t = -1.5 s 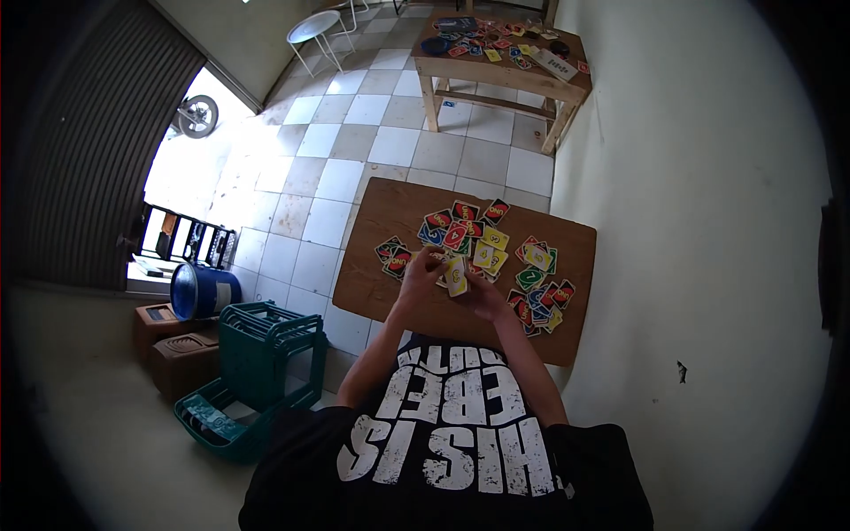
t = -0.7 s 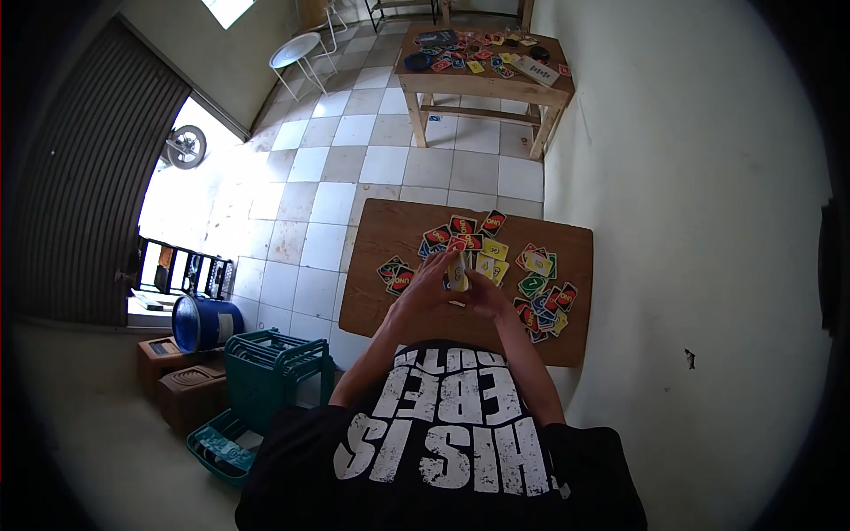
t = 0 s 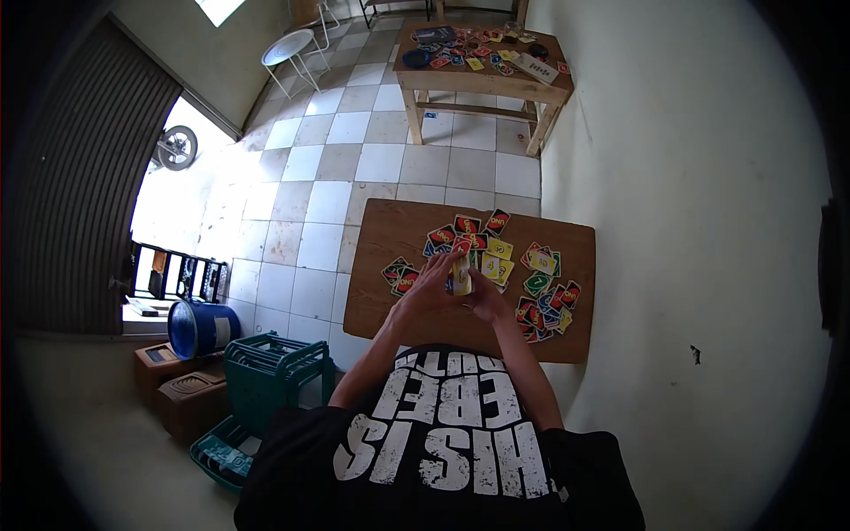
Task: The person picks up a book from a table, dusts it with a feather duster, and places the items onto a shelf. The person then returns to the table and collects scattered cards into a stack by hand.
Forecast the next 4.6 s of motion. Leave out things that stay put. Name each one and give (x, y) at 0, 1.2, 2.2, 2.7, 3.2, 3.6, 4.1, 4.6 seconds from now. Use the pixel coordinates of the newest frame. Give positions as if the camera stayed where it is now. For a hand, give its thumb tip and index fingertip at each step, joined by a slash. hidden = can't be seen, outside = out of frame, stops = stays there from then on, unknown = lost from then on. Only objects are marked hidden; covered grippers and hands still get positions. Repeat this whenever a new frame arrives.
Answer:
stack of UNO cards: (462, 276) (481, 316) (480, 316) (468, 294) (469, 289) (480, 284) (493, 301) (483, 305)
blue 3 UNO card: hidden (458, 283) (447, 275) (464, 284) (468, 283) (482, 284) (497, 303) (486, 308)
left hand: (467, 302)/(463, 252) (474, 336)/(476, 298) (436, 279)/(436, 276) (453, 287)/(447, 299) (458, 291)/(451, 300) (479, 304)/(471, 268) (502, 325)/(496, 275) (489, 326)/(484, 279)
right hand: (474, 270)/(460, 267) (488, 316)/(480, 316) (488, 316)/(481, 313) (477, 294)/(474, 290) (479, 285)/(471, 281) (490, 284)/(481, 278) (505, 298)/(492, 292) (493, 290)/(482, 286)

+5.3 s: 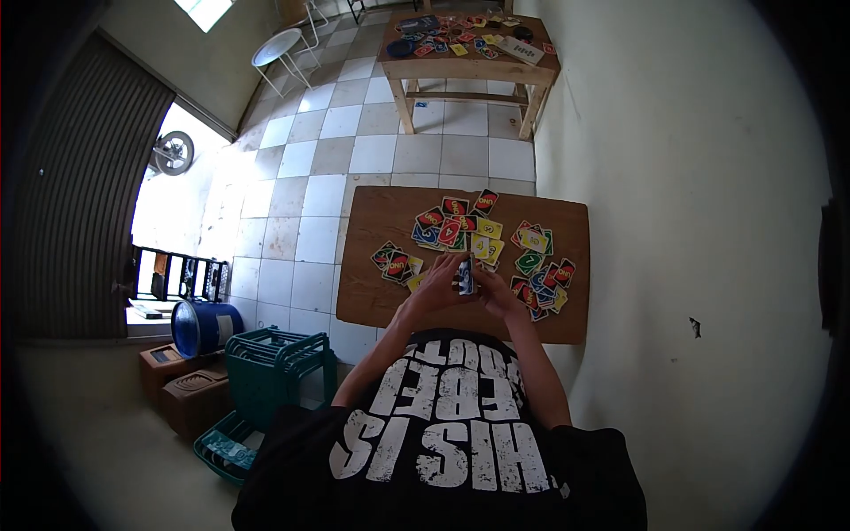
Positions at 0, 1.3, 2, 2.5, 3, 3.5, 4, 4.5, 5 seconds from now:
stack of UNO cards: (466, 276) (474, 309) (470, 296) (508, 279) (522, 291) (528, 302) (516, 301) (490, 286) (466, 276)
blue 3 UNO card: (466, 276) (474, 309) (469, 295) hidden hidden hidden hidden hidden hidden
yellow UNO card: hidden (440, 257) (442, 254) (505, 275) (522, 288) (528, 302) (516, 301) (490, 286) (466, 276)
left hand: (473, 298)/(468, 250) (432, 263)/(430, 260) (441, 255)/(436, 257) (505, 282)/(489, 274) (529, 307)/(514, 266) (535, 327)/(526, 280) (525, 322)/(514, 278) (500, 311)/(488, 261) (467, 299)/(466, 255)
right hand: (476, 272)/(468, 267) (479, 307)/(474, 307) (477, 294)/(473, 293) (519, 277)/(514, 273) (534, 286)/(523, 282) (539, 299)/(525, 291) (525, 294)/(514, 291) (502, 282)/(493, 281) (477, 276)/(472, 274)

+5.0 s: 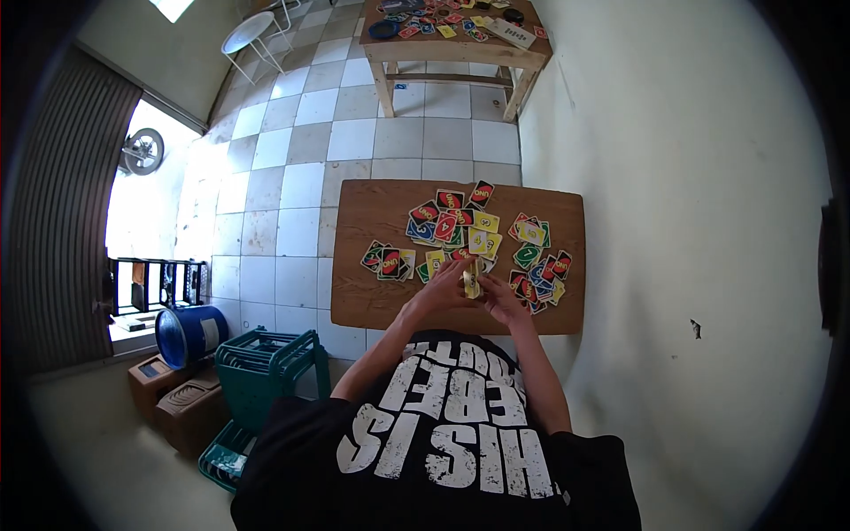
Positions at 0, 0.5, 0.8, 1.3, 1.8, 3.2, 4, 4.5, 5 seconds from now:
stack of UNO cards: (471, 279) (481, 309) (482, 302) (481, 285) (503, 287) (491, 274) (460, 281) (474, 301) (477, 292)
yellow UNO card: (471, 279) (481, 309) (482, 302) (481, 285) hidden hidden hidden hidden hidden
yellow UNO card: (436, 262) (436, 262) (440, 263) (463, 270) (495, 272) (489, 272) (460, 283) (474, 303) (476, 291)
left hand: (475, 304)/(472, 258) (435, 269)/(430, 244) (433, 261)/(436, 249) (456, 263)/(453, 257) (507, 296)/(496, 259) (499, 301)/(497, 248) (432, 281)/(426, 256) (429, 275)/(426, 272) (424, 267)/(417, 264)
right hand: (483, 278)/(477, 276) (490, 308)/(484, 306) (491, 302)/(484, 299) (492, 284)/(486, 281) (513, 280)/(498, 275) (504, 268)/(490, 267) (469, 274)/(465, 274) (484, 296)/(476, 297) (486, 285)/(477, 285)

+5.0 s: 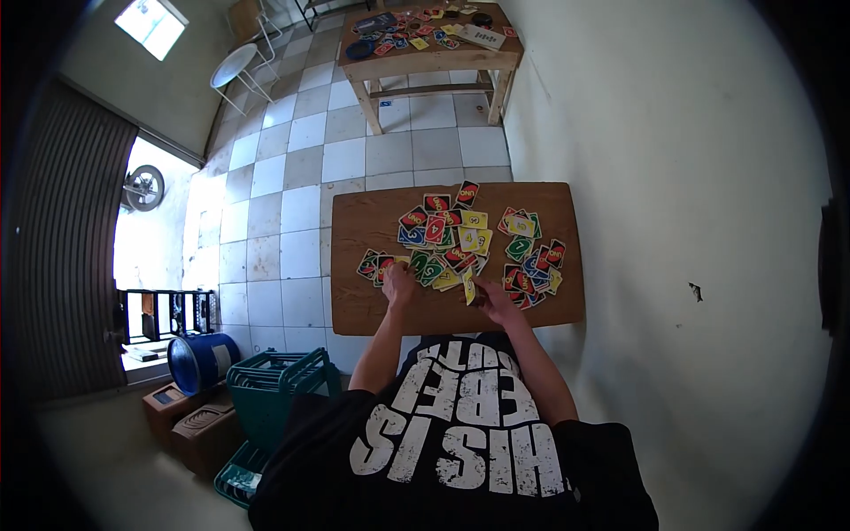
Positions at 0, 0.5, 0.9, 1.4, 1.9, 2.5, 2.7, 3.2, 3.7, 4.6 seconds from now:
stack of UNO cards: (469, 287) (489, 279) (509, 288) (515, 293) (522, 292) (496, 297) (488, 297) (475, 287) (491, 309) (471, 285)
green 7 UNO card: (418, 263) (485, 274) (509, 286) (517, 293) (524, 293) (497, 299) (490, 298) (475, 288) (491, 308) (471, 285)
left hand: (415, 268)/(409, 266) (485, 279)/(476, 280) (517, 300)/(494, 269) (529, 313)/(513, 269) (535, 311)/(518, 267) (510, 315)/(489, 275) (501, 312)/(478, 273) (485, 310)/(472, 266) (429, 277)/(420, 262) (445, 272)/(438, 277)
right hand: (477, 278)/(469, 280) (500, 270)/(492, 268) (518, 280)/(506, 279) (524, 280)/(508, 277) (527, 279)/(512, 278) (496, 283)/(482, 285) (491, 283)/(474, 285) (483, 279)/(473, 283) (502, 304)/(493, 304) (483, 282)/(473, 283)

